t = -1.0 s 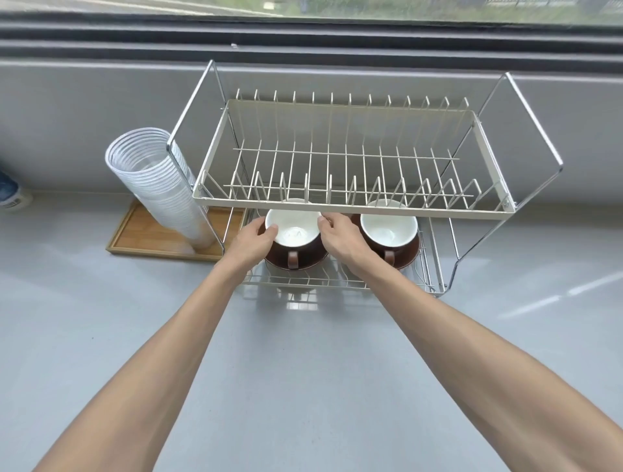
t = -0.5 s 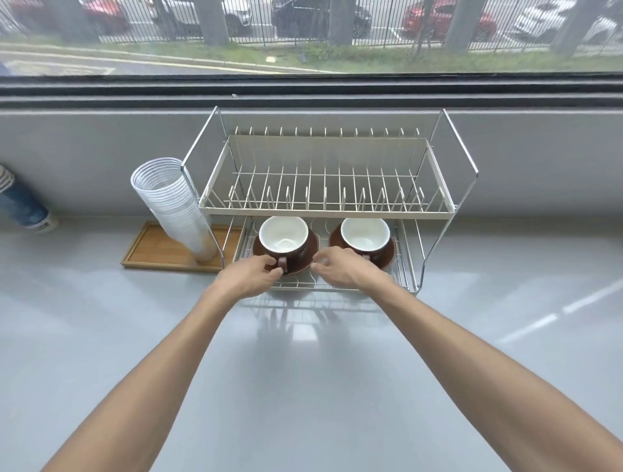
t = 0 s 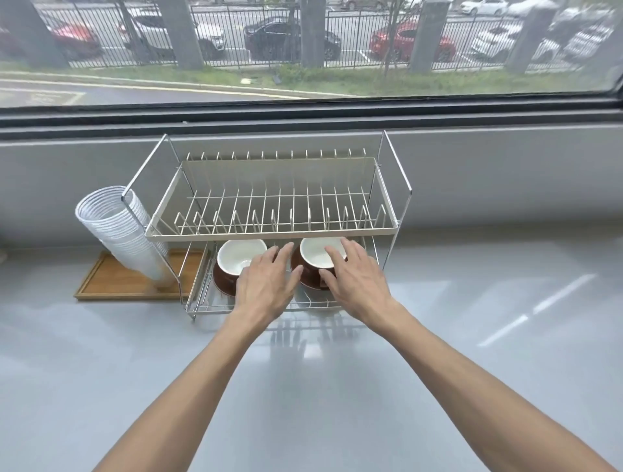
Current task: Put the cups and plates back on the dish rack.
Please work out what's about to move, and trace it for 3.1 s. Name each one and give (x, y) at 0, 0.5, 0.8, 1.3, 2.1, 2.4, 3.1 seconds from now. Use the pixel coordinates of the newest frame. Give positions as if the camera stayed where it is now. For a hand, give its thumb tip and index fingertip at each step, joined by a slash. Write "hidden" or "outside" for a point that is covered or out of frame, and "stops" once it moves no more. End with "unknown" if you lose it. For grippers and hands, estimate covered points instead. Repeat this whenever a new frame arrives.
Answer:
left hand: (300, 264)/(289, 240) (308, 249)/(294, 248) (314, 254)/(297, 251) (311, 257)/(296, 254) (236, 274)/(236, 258) (219, 252)/(212, 250) (222, 257)/(220, 251)
right hand: (324, 268)/(330, 247) (344, 244)/(349, 246) (345, 246)/(346, 246) (343, 249)/(344, 254) (257, 263)/(264, 248) (256, 245)/(272, 248) (266, 251)/(270, 251)

